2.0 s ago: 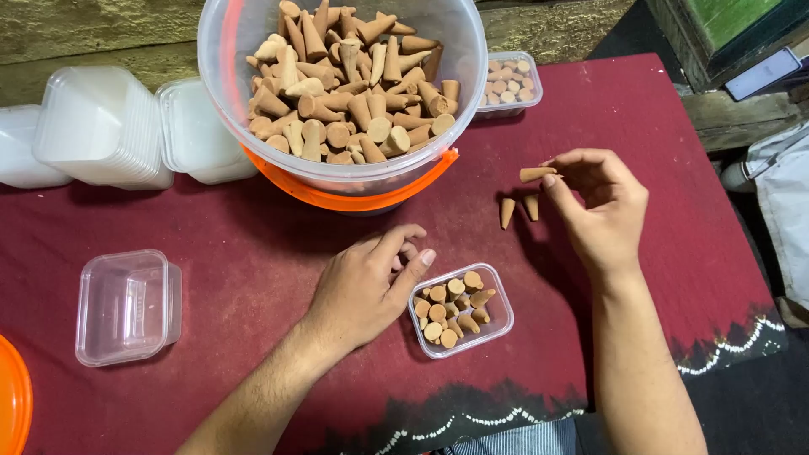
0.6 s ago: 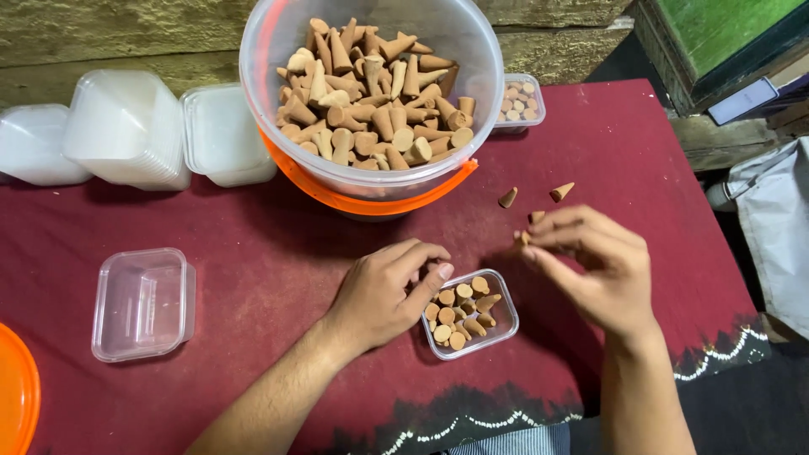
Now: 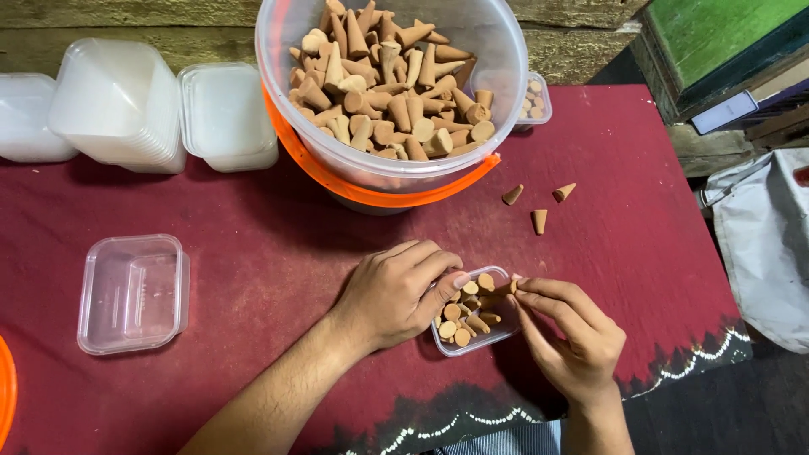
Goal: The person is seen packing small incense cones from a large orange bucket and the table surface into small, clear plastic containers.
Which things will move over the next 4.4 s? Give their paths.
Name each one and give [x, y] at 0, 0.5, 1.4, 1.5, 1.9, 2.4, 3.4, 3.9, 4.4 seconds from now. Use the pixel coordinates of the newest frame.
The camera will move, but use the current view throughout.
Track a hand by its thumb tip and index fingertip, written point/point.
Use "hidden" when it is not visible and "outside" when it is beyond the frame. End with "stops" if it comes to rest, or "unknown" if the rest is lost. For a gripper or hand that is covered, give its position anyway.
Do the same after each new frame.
tan incense cone: [564, 192] [564, 192] [564, 192] [564, 192] [564, 192] [581, 184] [503, 299] [506, 302] [509, 315]
left hand: [462, 275]/[454, 274] [466, 281]/[455, 276] [468, 285]/[463, 274] [469, 287]/[463, 275] [469, 284]/[463, 273] [464, 268]/[460, 258] [472, 263]/[463, 246] [471, 263]/[462, 249] [469, 269]/[465, 260]
right hand: [510, 301]/[519, 298] [499, 307]/[503, 303] [557, 278]/[557, 269] [567, 260]/[567, 252] [575, 208]/[565, 185] [572, 190]/[581, 184] [528, 297]/[523, 308] [528, 288]/[519, 302] [565, 250]/[557, 259]

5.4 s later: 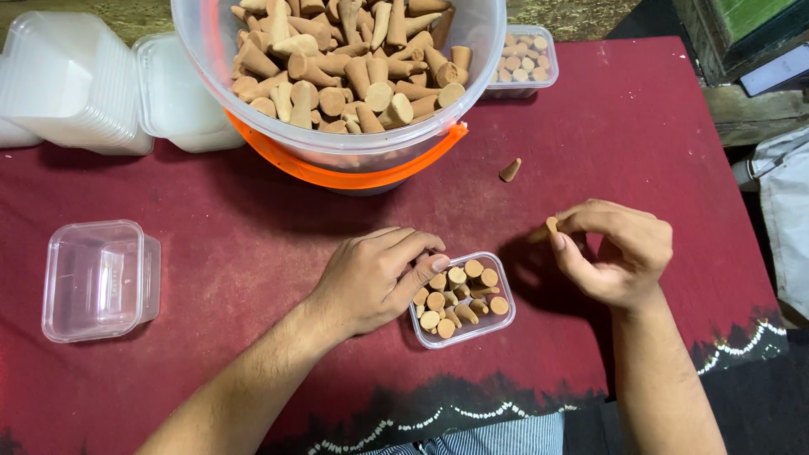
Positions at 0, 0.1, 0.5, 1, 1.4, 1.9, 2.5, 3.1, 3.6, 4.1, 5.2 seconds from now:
tan incense cone: [544, 230] [537, 234] [491, 308] [481, 318] [480, 320] [480, 322] [480, 322] [480, 322] [480, 322] hidden hidden
brown incense cone: [509, 169] [509, 169] [509, 169] [509, 169] [509, 169] [509, 169] [518, 168] [543, 204] [488, 281] [458, 293] [461, 304]
right hand: [551, 226]/[562, 229] [548, 236]/[559, 237] [504, 312]/[498, 304] [495, 319]/[491, 312] [485, 321]/[494, 313] [510, 312]/[490, 303] [504, 199]/[502, 173] [533, 234]/[536, 214] [507, 285]/[500, 263] [459, 295]/[460, 298] [477, 315]/[467, 309]

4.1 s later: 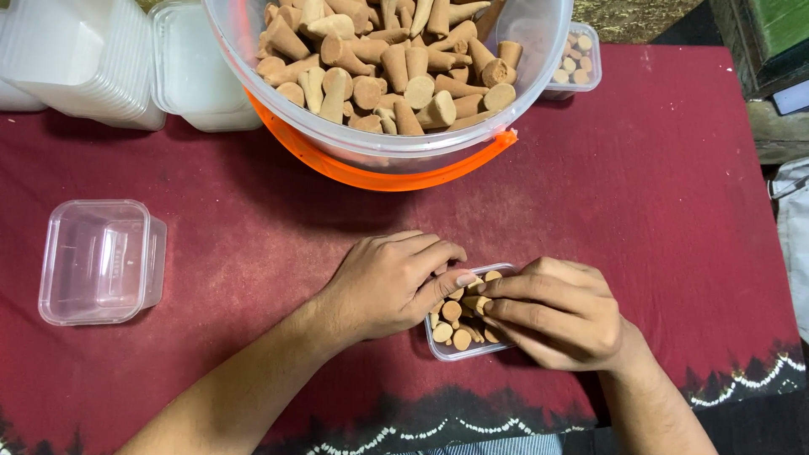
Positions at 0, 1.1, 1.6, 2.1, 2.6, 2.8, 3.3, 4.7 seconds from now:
left hand: [465, 272]/[464, 260] [469, 276]/[456, 263] [479, 284]/[466, 270] [473, 283]/[468, 276] [591, 107]/[566, 99] [510, 16]/outside [516, 36]/outside outside
right hand: [482, 310]/[483, 314] [499, 333]/[488, 325] [557, 317]/[527, 299] [556, 242]/[548, 233] [556, 241]/[547, 234] [557, 242]/[548, 232] [551, 237]/[540, 231] [549, 243]/[538, 231]

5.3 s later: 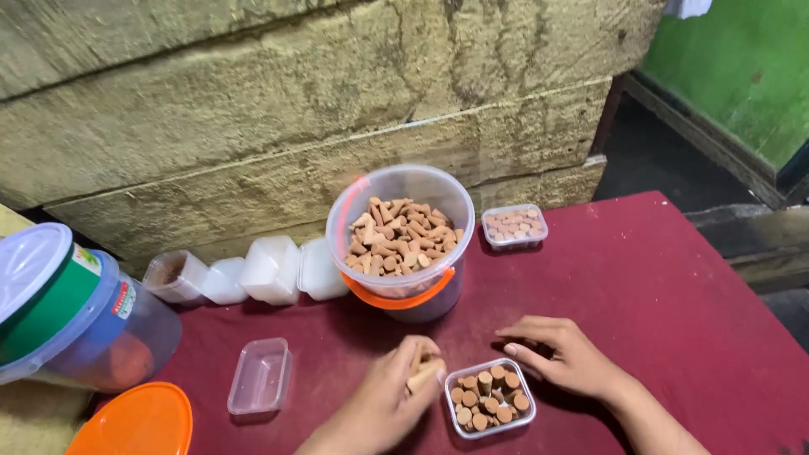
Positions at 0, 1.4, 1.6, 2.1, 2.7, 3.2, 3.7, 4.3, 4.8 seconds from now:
handful of incense cones: [426, 375] [497, 337] [500, 336] [496, 334] [492, 331] [471, 315] [482, 319] stops
tan incense cone: hidden [501, 309] [504, 310] [527, 303] [539, 318] [529, 305] [487, 368] [472, 378] [474, 380]
pale incense cone: [426, 375] [492, 332] [495, 331] [486, 323] [481, 319] [463, 307] [472, 309] stops
left hand: [444, 374]/[440, 365] [503, 326]/[508, 306] [505, 329]/[506, 305] [501, 320]/[509, 307] [495, 312]/[504, 303] [475, 292]/[488, 281] [484, 300]/[492, 290] [486, 305]/[492, 300] [485, 305]/[493, 303]
right hand: [507, 349]/[494, 338] [504, 314]/[498, 307] [507, 311]/[501, 307] [534, 301]/[527, 298] [541, 310]/[534, 306] [530, 306]/[527, 292] [494, 373]/[496, 370] [480, 385]/[474, 381] [482, 385]/[476, 384]

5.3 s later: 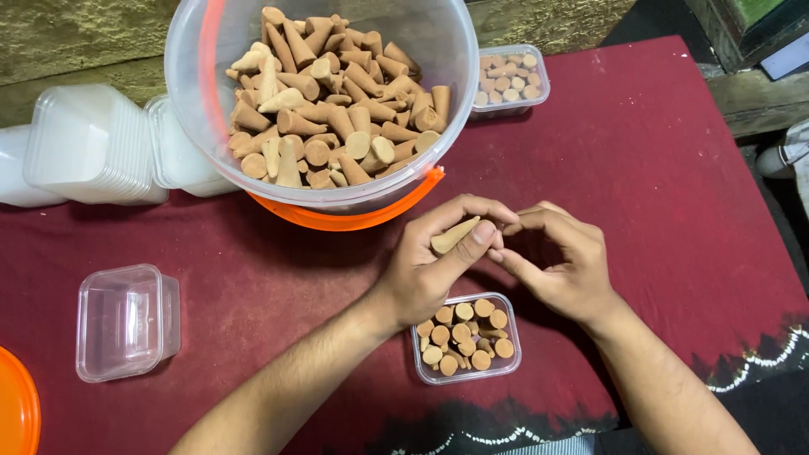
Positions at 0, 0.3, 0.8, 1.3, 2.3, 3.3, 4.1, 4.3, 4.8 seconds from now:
handful of incense cones: [456, 236] [442, 238] [434, 248] stops
pale incense cone: [454, 236] [443, 238] [435, 247] [387, 254] [371, 271] [458, 354] [554, 348] [538, 349] [488, 346]
left hand: [502, 231]/[528, 222] [488, 233]/[529, 230] [472, 232]/[517, 231] [408, 248]/[405, 230] [380, 280]/[381, 264] [440, 356]/[467, 344] [480, 397]/[485, 353] [483, 389]/[488, 336] [480, 386]/[490, 324]
right hand: [492, 249]/[503, 233] [491, 252]/[502, 247] [483, 277]/[500, 266] [535, 253]/[533, 249] [483, 361]/[486, 357] [490, 372]/[497, 366] [541, 352]/[566, 355] [530, 353]/[553, 354] [488, 356]/[491, 352]

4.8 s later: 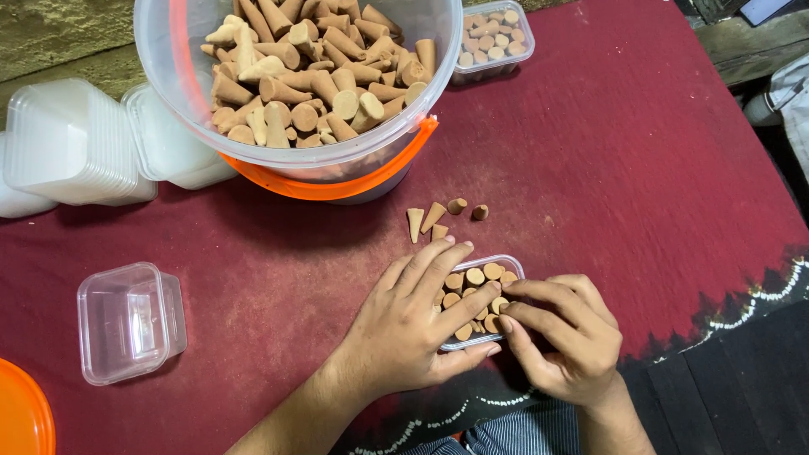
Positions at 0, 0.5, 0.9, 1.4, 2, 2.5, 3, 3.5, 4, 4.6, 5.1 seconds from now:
dark brown incense cone: [479, 212] [479, 212] [479, 212] [479, 212] [479, 212] [479, 212] [479, 212] [497, 205] [505, 211] hidden hidden
left hand: [498, 343]/[502, 281] [491, 345]/[466, 285] [490, 334]/[465, 285] [471, 296]/[474, 286] [473, 301]/[452, 250] [414, 253]/[416, 245] [414, 261]/[416, 248] [446, 315]/[454, 260] [395, 256]/[407, 233] [391, 244]/[404, 235] [425, 272]/[415, 268]
right hand: [503, 313]/[505, 310] [512, 316]/[510, 301] [505, 314]/[502, 298] [516, 308]/[515, 299] [523, 305]/[529, 293] [545, 285]/[549, 261] [491, 224]/[491, 196] [497, 208]/[495, 198] [508, 211]/[508, 190] [486, 214]/[476, 198] [420, 230]/[412, 211]

